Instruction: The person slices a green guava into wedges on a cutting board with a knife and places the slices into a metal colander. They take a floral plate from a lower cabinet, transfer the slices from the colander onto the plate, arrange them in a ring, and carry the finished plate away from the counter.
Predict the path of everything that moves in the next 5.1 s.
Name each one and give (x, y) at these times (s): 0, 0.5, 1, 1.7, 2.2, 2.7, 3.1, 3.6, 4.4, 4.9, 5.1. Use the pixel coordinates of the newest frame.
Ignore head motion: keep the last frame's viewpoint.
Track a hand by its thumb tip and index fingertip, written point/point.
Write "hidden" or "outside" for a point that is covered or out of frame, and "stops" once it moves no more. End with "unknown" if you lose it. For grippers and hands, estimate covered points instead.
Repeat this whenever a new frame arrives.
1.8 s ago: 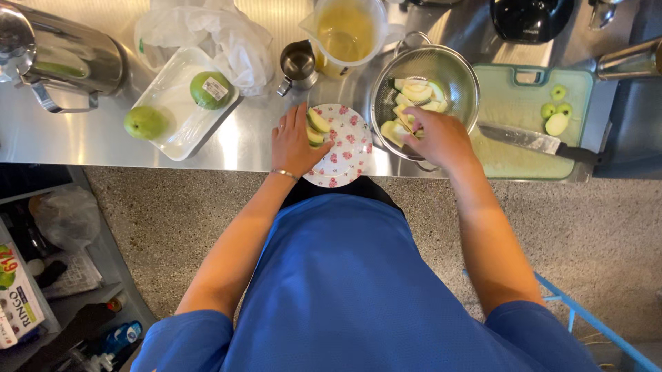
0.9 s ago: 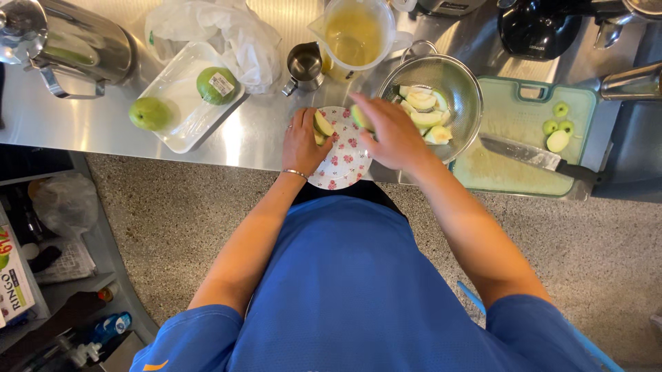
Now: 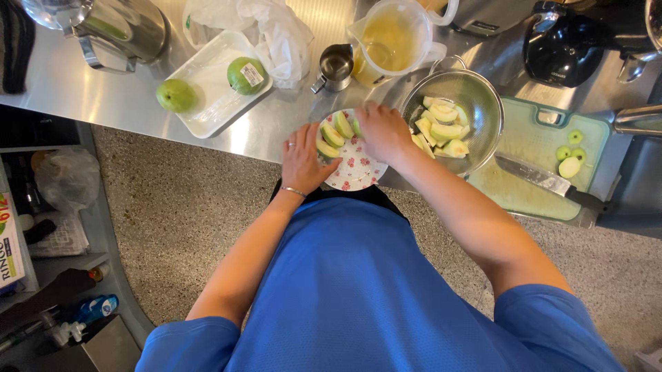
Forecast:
guava wedge: (327, 149) (338, 141) (332, 151) (327, 151) (323, 147) (324, 148) (329, 158) stops
guava wedge: (332, 134) (331, 134) (329, 134) (327, 134) (326, 134) (326, 134) (326, 134) (334, 146) (326, 137) (322, 145) (321, 148)
guava wedge: (342, 124) (342, 125) (340, 126) (339, 125) (339, 125) (339, 125) (339, 125) (339, 131) (342, 127) (335, 134) (332, 136)
guava wedge: (357, 126) (357, 129) (356, 131) (354, 131) (356, 126) (356, 127) (372, 132) stops
guava wedge: hidden hidden hidden hidden hidden hidden hidden (406, 148) (397, 150) (364, 167) (361, 166)
left hand: (339, 162)/(318, 122) (345, 143)/(334, 111) (341, 152)/(321, 119) (338, 157)/(313, 123) (331, 158)/(310, 136) (333, 159)/(310, 129) (337, 166)/(307, 126) (346, 158)/(342, 113) (384, 156)/(387, 140) (368, 155)/(367, 154) (370, 154)/(370, 148)
right hand: (362, 136)/(362, 110) (361, 143)/(359, 107) (349, 146)/(348, 100) (348, 144)/(342, 99) (356, 149)/(360, 102) (353, 144)/(361, 102) (366, 139)/(374, 103) (409, 163)/(404, 137) (397, 159)/(398, 151) (359, 184)/(387, 150) (355, 181)/(377, 152)

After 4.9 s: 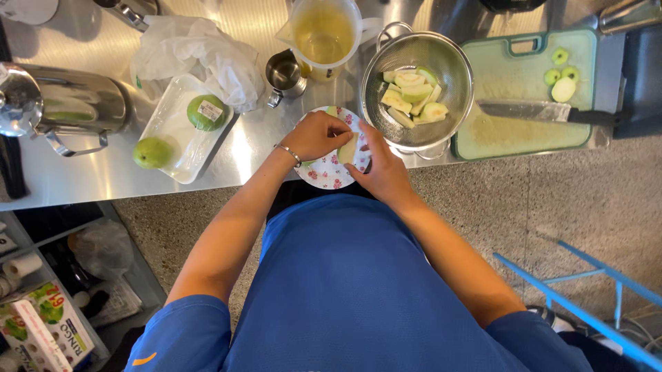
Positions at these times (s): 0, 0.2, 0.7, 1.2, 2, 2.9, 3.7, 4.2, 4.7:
white floral plate: (331, 151) (331, 151) (331, 151) (327, 148) (310, 145) stops
guava wedge: (297, 141) (297, 144) (296, 152) (291, 153) (282, 153) stops
guava wedge: (306, 127) (304, 130) (301, 138) (293, 137) (281, 135) (281, 135) (281, 135) (281, 135) (295, 152)
guava wedge: (332, 111) (332, 111) (332, 111) (332, 111) (332, 111) (332, 111) (332, 111) (332, 111) (325, 130)
guava wedge: (348, 149) (345, 149) (330, 122) (330, 121) (314, 122) stops
guava wedge: hidden hidden hidden hidden (399, 111) (348, 137) (337, 156) (337, 159) (331, 148)
left hand: (348, 137)/(348, 136) (348, 135)/(348, 129) (312, 148)/(304, 118) (336, 141)/(327, 92) (252, 133)/(269, 132) (295, 154)/(289, 137) (334, 163)/(335, 162) (318, 175)/(314, 167) (302, 157)/(297, 127)
right hand: (347, 167)/(361, 125) (343, 165)/(353, 130) (344, 150)/(353, 120) (350, 160)/(366, 128) (374, 142)/(368, 132) (348, 147)/(346, 131) (340, 177)/(338, 135) (334, 177)/(342, 141) (325, 165)/(336, 134)

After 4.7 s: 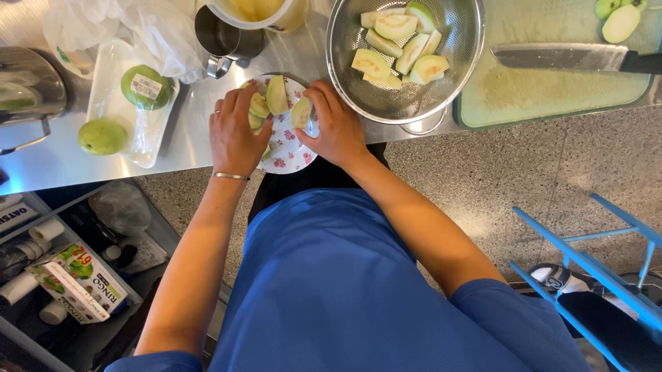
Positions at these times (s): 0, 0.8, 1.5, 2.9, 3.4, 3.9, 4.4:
guava wedge: (254, 121) (250, 112) (246, 105) (252, 96) stops
guava wedge: (259, 105) (256, 92) (254, 81) stops
guava wedge: (276, 95) (278, 83) (272, 77) stops
guava wedge: (301, 113) (301, 91) (301, 85) stops
guava wedge: hidden hidden hidden (327, 125) (323, 108) (323, 106) (318, 99)
left hand: (270, 124)/(256, 87) (284, 107)/(276, 65) (259, 118)/(240, 82) (324, 122)/(330, 113) (321, 118)/(312, 105) (323, 120)/(312, 105) (250, 127)/(220, 107)
right hand: (299, 132)/(306, 94) (300, 109)/(310, 70) (320, 131)/(329, 96) (318, 143)/(307, 113) (326, 117)/(319, 96) (324, 117)/(316, 96) (308, 104)/(310, 57)

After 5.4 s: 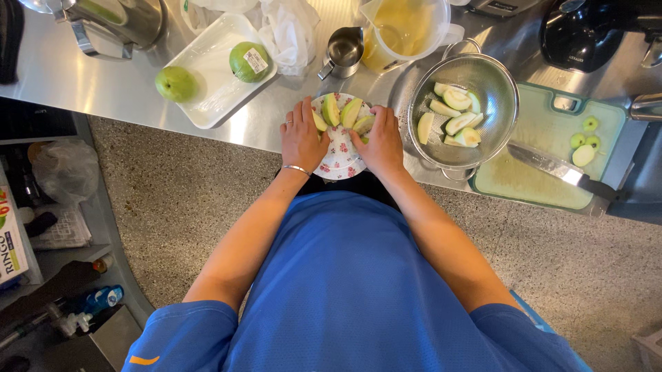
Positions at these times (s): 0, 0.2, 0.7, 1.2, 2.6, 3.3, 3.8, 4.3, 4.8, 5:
guava wedge: (425, 127) (425, 127) (425, 127) (425, 127) (425, 127) (425, 131) (447, 133) (360, 177) (352, 162) (353, 162)
left hand: (327, 134)/(307, 94) (329, 134)/(307, 93) (337, 126)/(326, 86) (343, 133)/(340, 85) (321, 169)/(293, 122) (338, 144)/(323, 107) (347, 159)/(346, 142) (356, 182)/(352, 181) (349, 165)/(341, 163) (349, 162)/(342, 158)
right hand: (349, 131)/(371, 107) (347, 132)/(373, 105) (354, 134)/(376, 107) (354, 134)/(375, 109) (364, 156)/(375, 132) (430, 141)/(424, 130) (434, 140)/(441, 126) (363, 181)/(369, 176) (353, 168)/(363, 165) (358, 166)/(365, 158)

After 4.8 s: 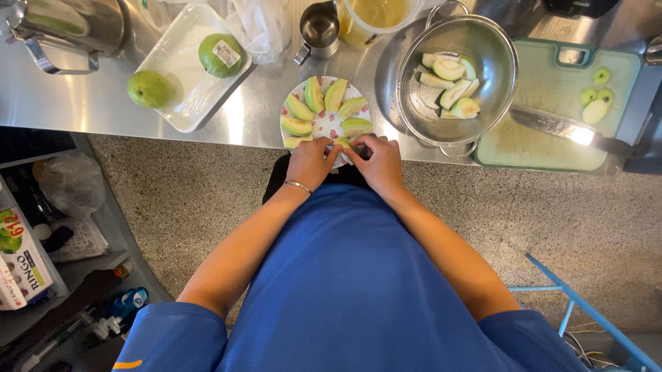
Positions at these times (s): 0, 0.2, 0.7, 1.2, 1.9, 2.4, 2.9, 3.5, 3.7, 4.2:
left hand: (340, 147)/(332, 145) (340, 144)/(333, 140) (357, 145)/(334, 137) (357, 154)/(335, 140) (352, 157)/(336, 134) (353, 156)/(335, 132) (286, 140)/(264, 117) (320, 155)/(279, 112) (320, 154)/(280, 112) (317, 156)/(272, 115)
right hand: (344, 150)/(354, 145) (349, 147)/(356, 138) (356, 136)/(356, 118) (359, 147)/(348, 135) (361, 150)/(355, 144) (450, 117)/(444, 113) (412, 126)/(416, 121) (353, 171)/(351, 144) (349, 169)/(350, 142) (356, 156)/(361, 135)

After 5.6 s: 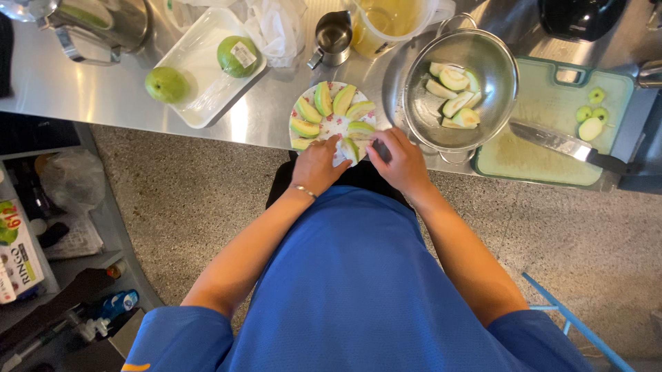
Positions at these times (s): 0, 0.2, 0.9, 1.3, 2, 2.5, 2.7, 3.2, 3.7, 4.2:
guava wedge: (441, 90) (441, 90) (426, 96) (353, 151) (338, 161) (336, 159) (334, 155) (335, 157) (339, 154) (340, 167)
left hand: (350, 161)/(339, 136) (347, 159)/(339, 139) (352, 136)/(349, 128) (351, 155)/(358, 156) (332, 160)/(338, 177) (323, 162)/(320, 159) (328, 170)/(323, 154) (333, 176)/(327, 146) (336, 173)/(331, 143) (343, 146)/(340, 138)
right hand: (371, 145)/(377, 133) (434, 121)/(438, 118) (432, 104)/(436, 100) (363, 172)/(367, 170) (341, 180)/(340, 152) (340, 175)/(333, 143) (345, 172)/(340, 140) (360, 177)/(347, 143) (361, 168)/(351, 142) (451, 100)/(458, 84)

